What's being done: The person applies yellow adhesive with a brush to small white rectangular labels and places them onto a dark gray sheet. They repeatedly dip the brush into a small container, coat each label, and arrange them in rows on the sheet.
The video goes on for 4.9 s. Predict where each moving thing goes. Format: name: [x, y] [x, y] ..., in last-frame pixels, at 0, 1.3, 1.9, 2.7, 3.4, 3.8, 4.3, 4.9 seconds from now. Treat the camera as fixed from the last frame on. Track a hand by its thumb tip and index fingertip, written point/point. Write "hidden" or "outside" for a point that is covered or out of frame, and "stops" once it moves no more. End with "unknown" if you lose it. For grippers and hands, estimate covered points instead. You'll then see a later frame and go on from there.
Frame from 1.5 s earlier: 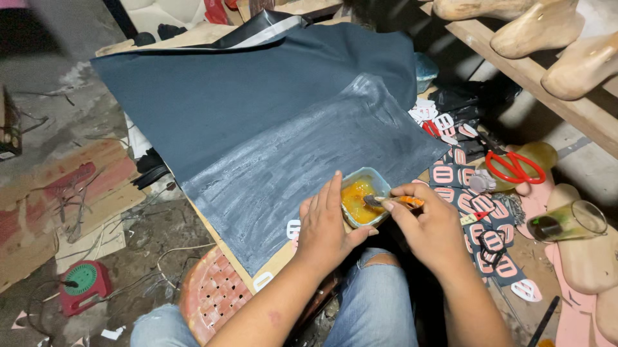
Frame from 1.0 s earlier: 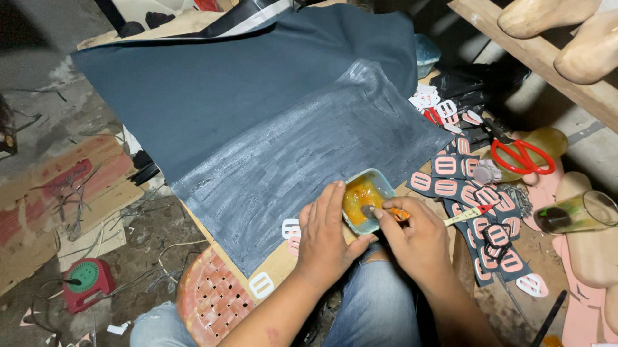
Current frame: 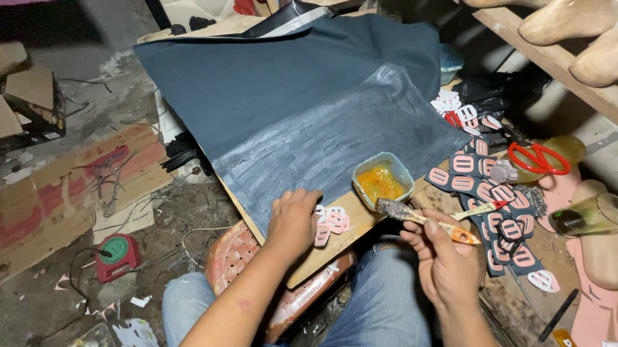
orange-handled glue brush: [427, 221] [362, 253] [374, 246] [382, 250] [381, 253] [375, 251] [356, 271] [359, 270]
small white slotted label: [320, 212] [318, 225] [316, 234] [282, 229] stops
small white slotted label: hidden hidden hidden [312, 258] [316, 258] [321, 248] [321, 239] [318, 240]
left hand: [313, 216]/[319, 195] [315, 233]/[319, 229] [309, 237]/[318, 233] [271, 232]/[279, 219] [314, 263]/[311, 253] [314, 253]/[313, 242] [312, 248]/[318, 241] [308, 247]/[310, 237]
right hand: [433, 223]/[427, 213] [357, 261]/[355, 252] [368, 254]/[367, 243] [376, 251]/[376, 243] [373, 255]/[374, 244] [367, 253]/[370, 246] [351, 279]/[349, 270] [353, 278]/[353, 267]

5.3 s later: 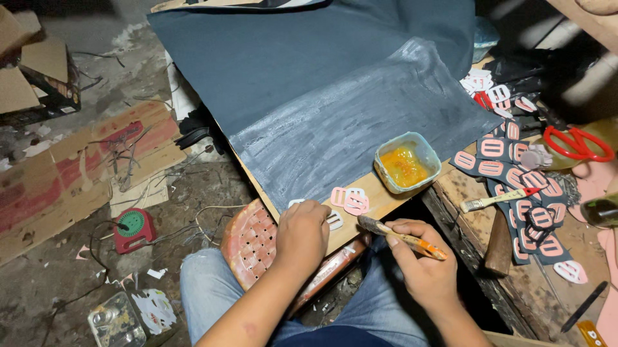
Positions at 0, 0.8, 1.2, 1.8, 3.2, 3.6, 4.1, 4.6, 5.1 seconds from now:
orange-handled glue brush: [401, 237] [405, 229] [385, 234] [380, 244] [363, 266] [399, 232] [388, 225] [391, 221] [373, 242]
small white slotted label: [333, 221] hidden hidden hidden [326, 236] stops
small white slotted label: [355, 196] [346, 200] [343, 215] [338, 217] [331, 216] hidden hidden hidden hidden
small white slotted label: hidden hidden hidden hidden [356, 198] [356, 198] [355, 203] [346, 212] [339, 205]
left hand: [324, 221]/[329, 213] [338, 204]/[338, 194] [340, 222]/[343, 213] [330, 221]/[336, 216] [306, 242]/[306, 232] [348, 207]/[351, 185] [348, 206]/[348, 203] [342, 217]/[341, 215] [330, 218]/[337, 212]
right hand: [394, 241]/[396, 232] [400, 233]/[402, 220] [382, 241]/[383, 229] [376, 253]/[379, 247] [361, 274]/[362, 264] [395, 239]/[399, 229] [383, 236]/[385, 220] [389, 229]/[388, 217] [374, 255]/[369, 246]

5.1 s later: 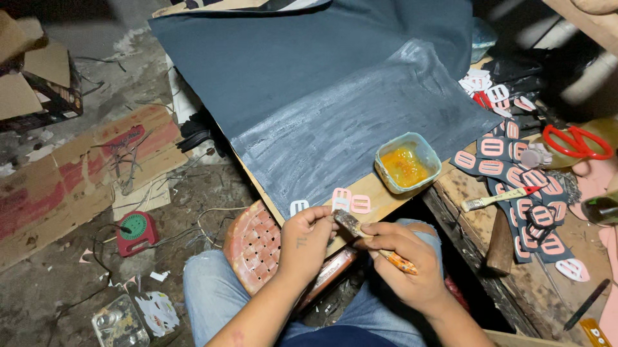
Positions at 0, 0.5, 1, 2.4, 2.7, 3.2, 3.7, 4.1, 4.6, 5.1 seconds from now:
orange-handled glue brush: [375, 242] [376, 245] [389, 241] [422, 167] [470, 181] [471, 200] [414, 229] [412, 227] [387, 244] [389, 240]
small white slotted label: [341, 205] [334, 213] [332, 207] [300, 181] stops
small white slotted label with pink face: [341, 195] [341, 195] [341, 195] [341, 195] [342, 198] [344, 208] [346, 208] [348, 212] [350, 214] [345, 211]
left hand: [332, 219]/[338, 213] [324, 215]/[328, 214] [322, 212]/[326, 211] [340, 205]/[343, 183] [336, 205]/[337, 192] [335, 212]/[333, 207] [338, 216]/[337, 205] [339, 221]/[340, 210] [340, 223]/[342, 216] [335, 219]/[335, 211]
right hand: [376, 255]/[371, 246] [377, 256]/[373, 248] [387, 248]/[388, 237] [421, 172]/[423, 161] [485, 182]/[473, 173] [476, 202]/[462, 193] [396, 227]/[397, 218] [396, 228]/[397, 216] [372, 246]/[372, 236] [375, 243]/[377, 230]

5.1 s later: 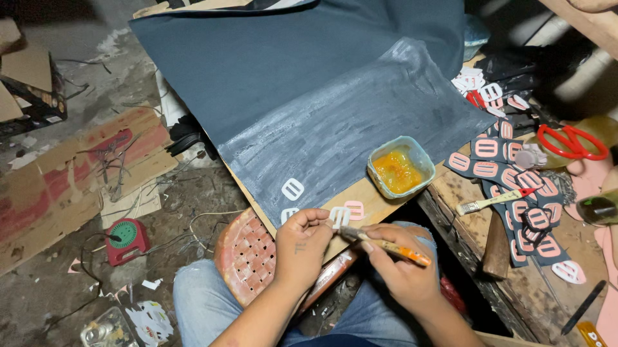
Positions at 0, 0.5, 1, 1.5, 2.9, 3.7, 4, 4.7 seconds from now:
orange-handled glue brush: [384, 246] [420, 239] [431, 235] [406, 231] [402, 245] [505, 168] [483, 90] [455, 77]
small white slotted label with pink face: [339, 217] [315, 198] stops
small white slotted label with pink face: [354, 209] [354, 209] [355, 215] [352, 228] [345, 223] [337, 202] stops
bunch of white and pink labels: [468, 80] [468, 80] [468, 80] [468, 80] [468, 80] [468, 80] [468, 80] [456, 79]
left hand: [330, 224]/[329, 216] [304, 202]/[307, 179] [347, 215]/[351, 211] [346, 235]/[345, 212] [332, 225]/[332, 212] [325, 211]/[332, 191] [323, 218]/[330, 201] [305, 231]/[313, 214]
right hand: [370, 249]/[372, 236] [405, 238]/[406, 226] [414, 234]/[418, 222] [393, 233]/[394, 222] [387, 244]/[392, 235] [497, 176]/[495, 164] [478, 101]/[483, 85] [448, 103]/[432, 75]

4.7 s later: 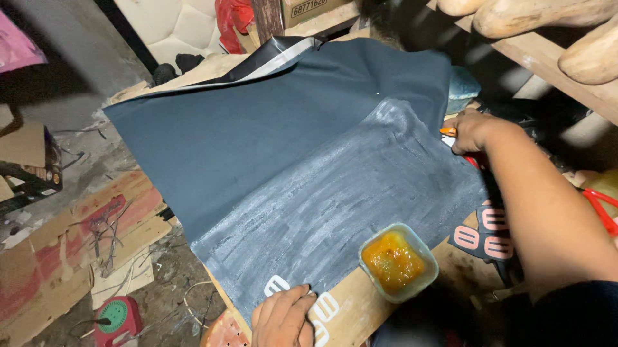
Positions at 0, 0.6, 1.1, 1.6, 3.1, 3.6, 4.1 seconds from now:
orange-handled glue brush: [448, 131] [497, 102] [355, 194] [353, 204] outside [380, 334] [409, 326]
bunch of white and pink labels: [449, 141] [481, 118] [346, 213] [335, 223] [344, 226] stops
small white slotted label: hidden hidden hidden hidden [318, 330] [315, 325] [338, 293]
left hand: [303, 319]/[309, 298] [295, 323]/[304, 302] [304, 336]/[308, 316] [322, 311]/[317, 286] [312, 329]/[318, 311] [313, 329]/[322, 312] [333, 287]/[334, 274]
right hand: [445, 159]/[423, 129] [473, 120]/[482, 95] [356, 223]/[351, 205] [359, 216]/[335, 182] outside [371, 346]/[370, 335] [402, 330]/[399, 320]

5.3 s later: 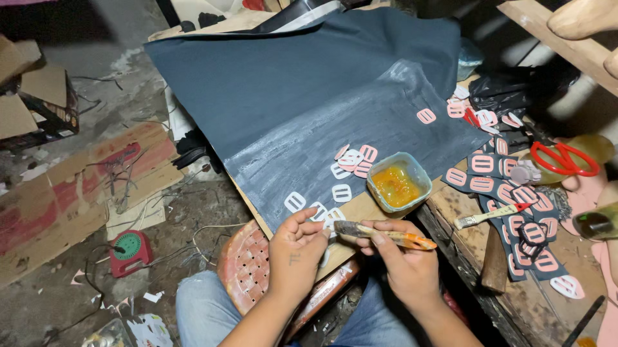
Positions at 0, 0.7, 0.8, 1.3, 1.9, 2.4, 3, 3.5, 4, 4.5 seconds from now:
orange-handled glue brush: [384, 234] [364, 262] [375, 255] [371, 253] [406, 251] [410, 245] [386, 239] [382, 247] [398, 238] [405, 250]
small white slotted label: [330, 227] [328, 229] [328, 229] [327, 225] [320, 188] stops
small white slotted label: hidden hidden hidden hidden hidden [336, 164] [340, 218] [340, 218] [340, 223] [308, 173]
left hand: [325, 234]/[317, 213] [318, 232]/[312, 215] [318, 235]/[312, 216] [318, 230]/[312, 218] [313, 184]/[319, 172] [327, 168]/[329, 163] [337, 228]/[341, 223] [332, 225]/[336, 222] [332, 223]/[337, 222] [301, 165]/[307, 159]
right hand: [382, 237]/[380, 228] [359, 265]/[357, 254] [363, 259]/[364, 248] [363, 255]/[362, 245] [397, 251]/[396, 241] [397, 248]/[399, 233] [378, 244]/[377, 231] [372, 251]/[374, 241] [387, 242]/[390, 230] [395, 254]/[396, 240]

